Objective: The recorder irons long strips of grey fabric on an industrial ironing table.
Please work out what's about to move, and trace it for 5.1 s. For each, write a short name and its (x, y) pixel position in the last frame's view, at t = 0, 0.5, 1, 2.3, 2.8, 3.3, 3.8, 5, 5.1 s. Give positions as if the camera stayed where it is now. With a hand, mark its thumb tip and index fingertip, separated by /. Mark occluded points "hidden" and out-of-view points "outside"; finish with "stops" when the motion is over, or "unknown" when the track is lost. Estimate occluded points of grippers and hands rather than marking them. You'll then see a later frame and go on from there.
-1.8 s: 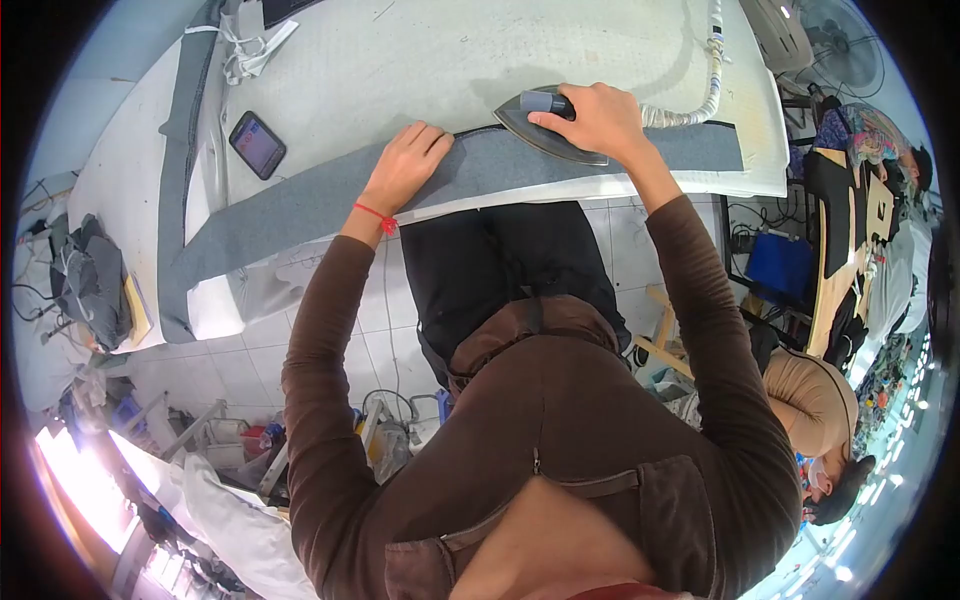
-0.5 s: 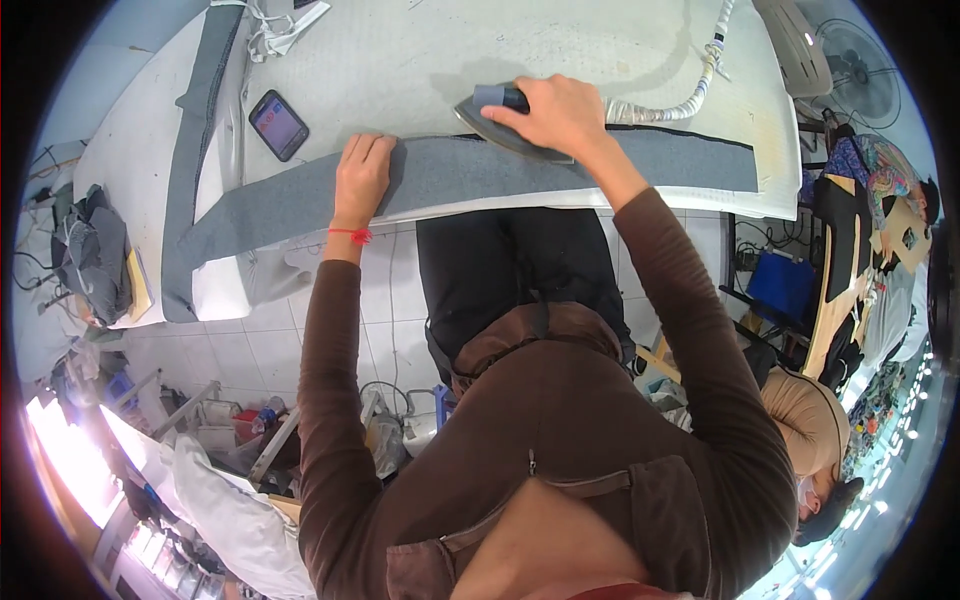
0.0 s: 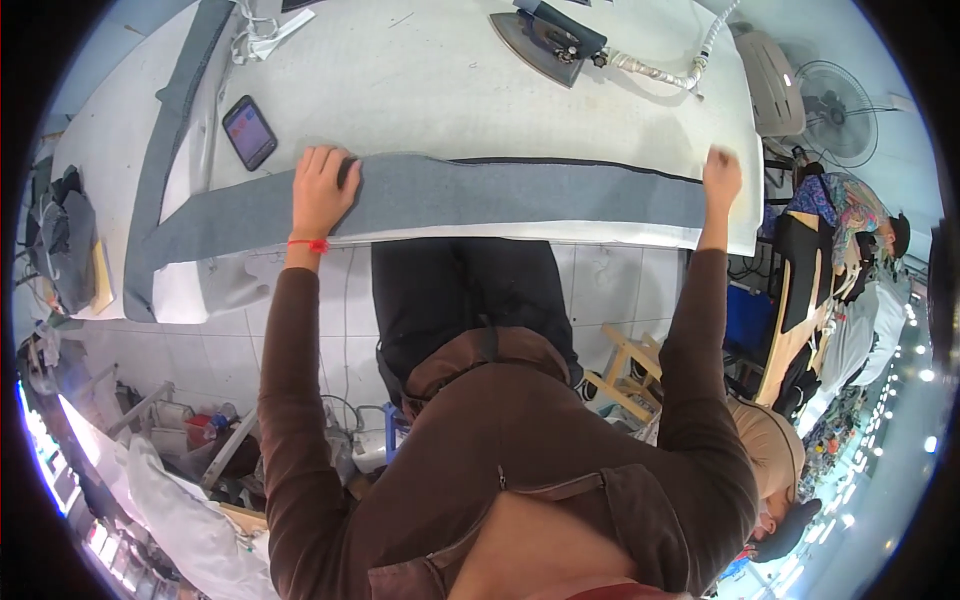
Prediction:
steam iron with dark handle: (546, 40) (546, 40) (546, 40) (546, 40) (546, 40) (546, 40) (546, 40) (602, 180) (593, 180)
long grey fabric strip: (427, 192) (446, 196) (522, 195) stops
left hand: (358, 163)/(348, 156) (363, 172)/(346, 164) (447, 165)/(438, 149) (514, 196)/(519, 165) (530, 200)/(527, 168) stops
right hand: (711, 145)/(716, 150) (706, 200)/(710, 208) (724, 196)/(733, 195) (529, 198)/(532, 166) (531, 199)/(534, 174) (535, 197)/(537, 168) (608, 44)/(620, 30) (597, 165)/(620, 178) (586, 163)/(611, 174)

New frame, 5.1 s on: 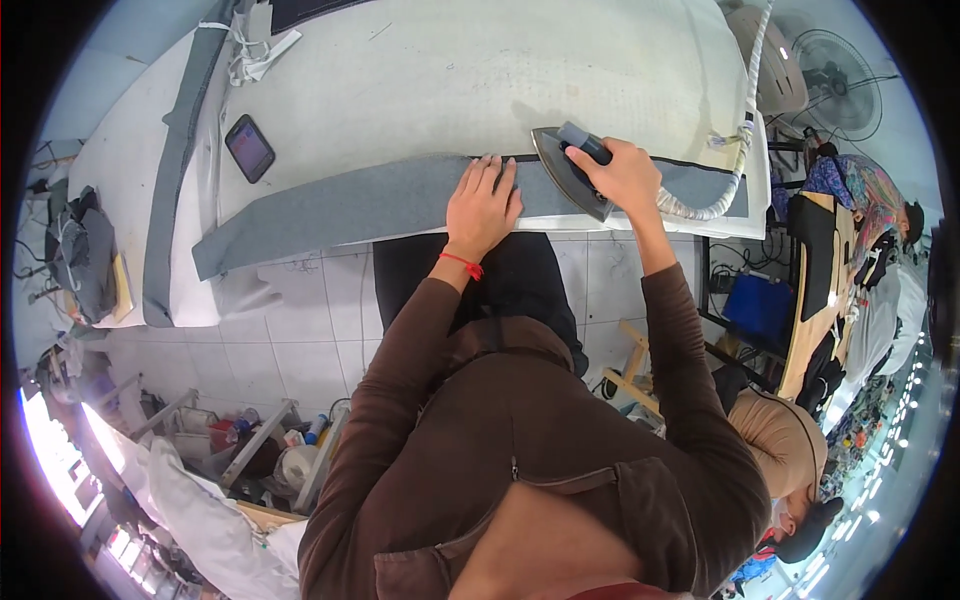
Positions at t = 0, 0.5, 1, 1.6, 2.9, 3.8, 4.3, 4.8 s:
steam iron with dark handle: (574, 167) (550, 163) (541, 162) (531, 158) (517, 32) stops
long grey fabric strip: (510, 187) (511, 184) (508, 187) (515, 187) (512, 189) (601, 190) (587, 190) (550, 189)
left hand: (517, 192)/(513, 162) (457, 159)/(454, 141) (451, 176)/(460, 167) (452, 178)/(466, 160) (432, 184)/(442, 173) (449, 164)/(442, 160) (276, 216)/(248, 223) (241, 215)/(234, 214)
right hand: (568, 151)/(598, 161) (540, 149)/(573, 156) (534, 147)/(568, 155) (519, 143)/(559, 151) (712, 103)/(727, 104) (797, 190)/(809, 200) (681, 187)/(693, 176) (478, 215)/(471, 193)

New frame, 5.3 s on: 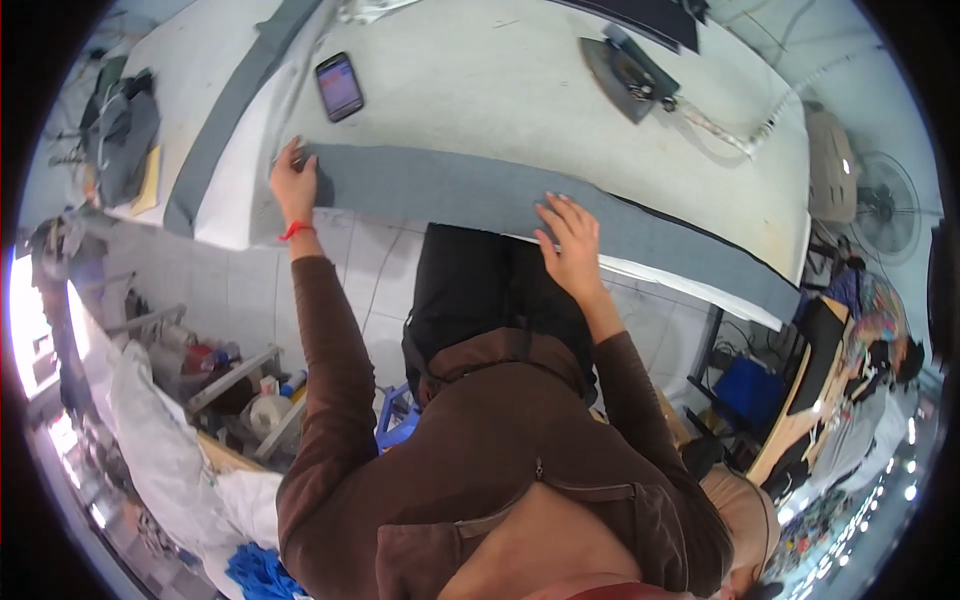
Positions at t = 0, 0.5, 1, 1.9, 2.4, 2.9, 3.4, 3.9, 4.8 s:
steam iron with dark handle: (630, 73) (630, 73) (630, 73) (630, 73) (630, 73) (630, 73) (631, 100) (657, 222) (612, 204)
left hand: (314, 154)/(299, 138) (348, 138)/(330, 124) (556, 177)/(560, 163) (578, 217)/(587, 193) (583, 227)/(589, 199) (581, 224)/(588, 198) (584, 224)/(590, 198) (588, 221)/(593, 197) (517, 188)/(530, 180)
right hand: (540, 233)/(541, 208) (546, 236)/(548, 213) (604, 190)/(607, 185) (579, 224)/(590, 197) (587, 225)/(601, 209) (646, 100)/(663, 89) (620, 70)/(641, 86) (653, 203)/(674, 221) (602, 185)/(627, 193)

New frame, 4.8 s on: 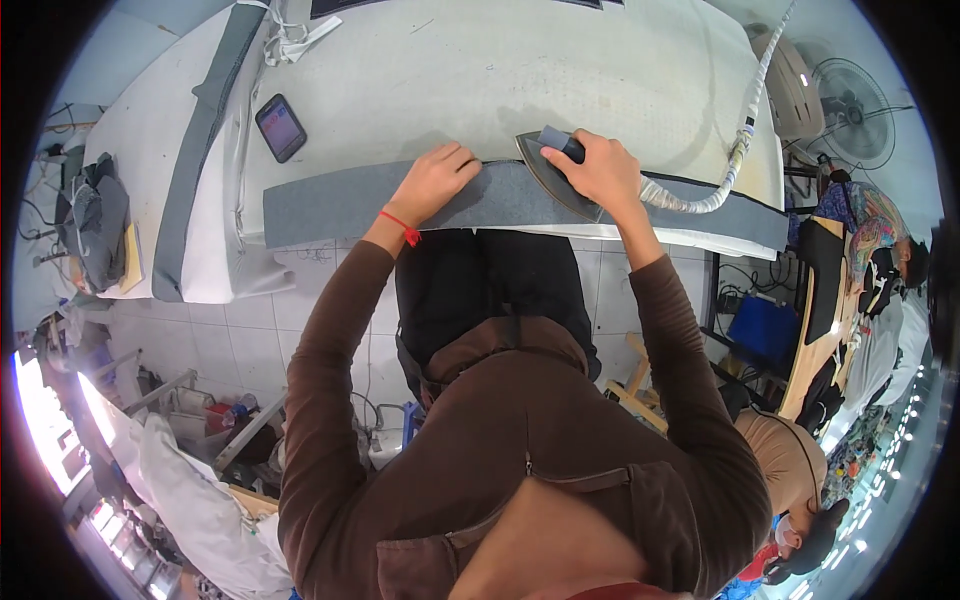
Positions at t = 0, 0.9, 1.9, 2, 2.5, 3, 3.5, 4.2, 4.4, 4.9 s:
steam iron with dark handle: (559, 168) (530, 168) (505, 170) (502, 169) (500, 172) (484, 173) (524, 53) stops
long grey fabric strip: (558, 195) (550, 196) (551, 196) (553, 196) (557, 195) (543, 191) (551, 194) (590, 201) stops
left hand: (464, 178)/(474, 167) (458, 168)/(463, 158) (409, 180)/(424, 166) (410, 181)/(426, 167) (369, 179)/(378, 167) (355, 181)/(361, 173) (352, 178)/(355, 170) (427, 151)/(417, 157) (433, 169)/(422, 168) (442, 172)/(438, 168)
right hand: (544, 152)/(574, 153) (512, 154)/(547, 153) (483, 154)/(522, 150) (480, 154)/(521, 151) (476, 156)/(514, 150) (459, 168)/(496, 156) (567, 51)/(589, 29) (765, 250)/(758, 253) (762, 238)/(761, 246) (806, 228)/(800, 236)

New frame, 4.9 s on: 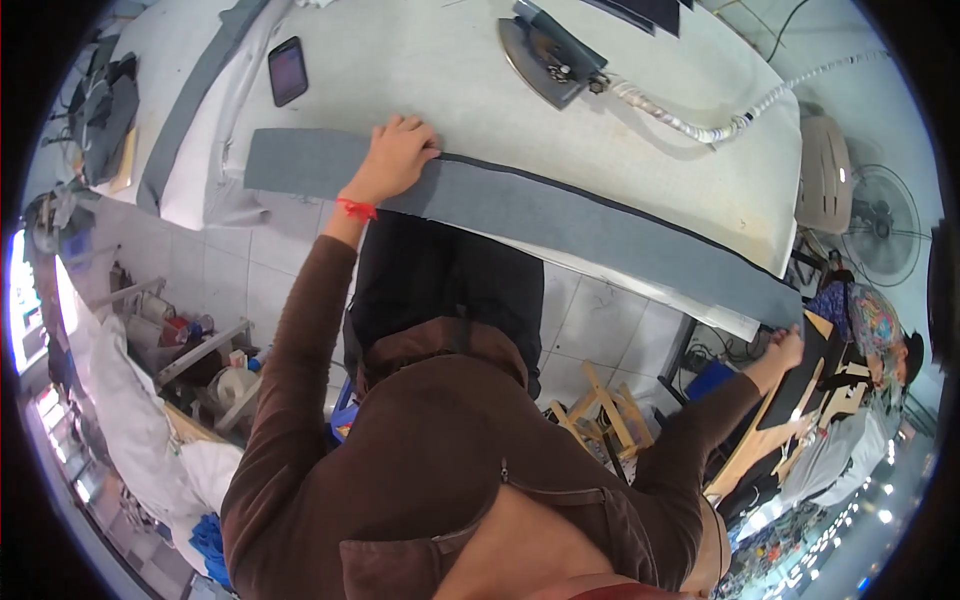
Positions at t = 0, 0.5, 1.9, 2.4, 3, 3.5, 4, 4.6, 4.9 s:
steam iron with dark handle: (550, 55) (550, 55) (550, 55) (550, 55) (550, 55) (542, 76) (548, 170) (508, 166) (497, 163)
long grey fabric strip: (578, 222) (603, 219) (574, 213) stops
left hand: (433, 154)/(430, 149) (388, 139)/(382, 130) (445, 148)/(450, 140) (448, 181)/(456, 152) (469, 186)/(472, 156) (466, 185)/(468, 157) (468, 181)/(469, 154) (402, 128)/(398, 114) (396, 140)/(404, 131)
right hand: (797, 322)/(788, 327) (778, 327)/(781, 332) (476, 155)/(472, 144) (464, 195)/(467, 162) (570, 74)/(584, 69) (524, 50)/(562, 62) (533, 156)/(568, 155) (488, 154)/(526, 150) (477, 152)/(517, 147)

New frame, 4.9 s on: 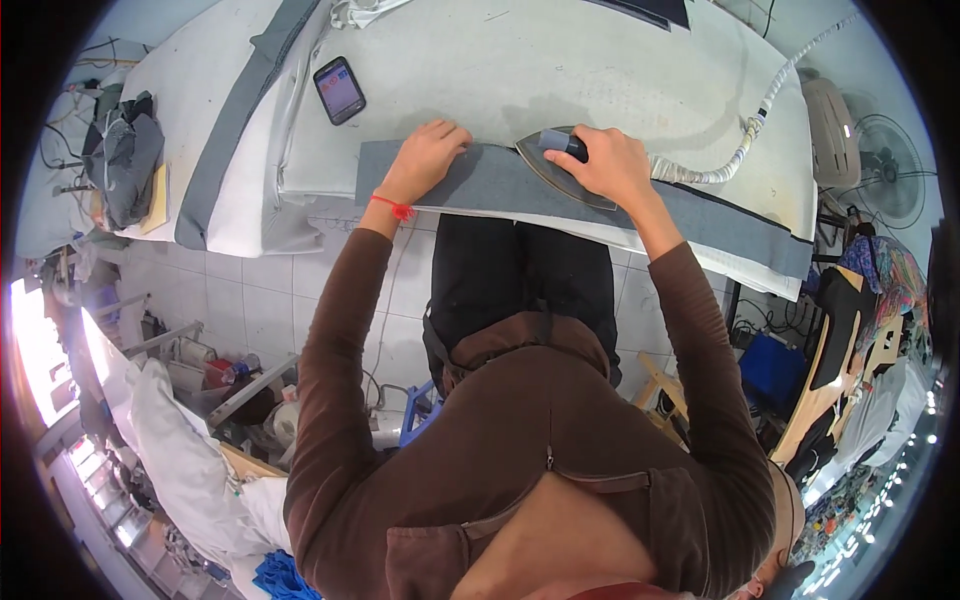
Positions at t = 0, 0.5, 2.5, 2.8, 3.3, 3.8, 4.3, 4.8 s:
steam iron with dark handle: (567, 163) (550, 162) (523, 156) (523, 155) (521, 154) (502, 152) (484, 151) (471, 152)
long grey fabric strip: (638, 204) (630, 202) (626, 196) (627, 197) (624, 198) stops
left hand: (460, 152)/(468, 142) (445, 163)/(461, 148) (406, 150)/(407, 137) (399, 152)/(403, 145) (392, 162)/(400, 153) (391, 166)/(406, 150) (391, 158)/(403, 144) (367, 161)/(375, 151)
right hand: (548, 156)/(578, 148) (531, 155)/(564, 145) (509, 149)/(541, 141) (508, 149)/(540, 139) (504, 149)/(538, 140) (484, 147)/(518, 134) (462, 148)/(498, 135) (448, 148)/(485, 134)

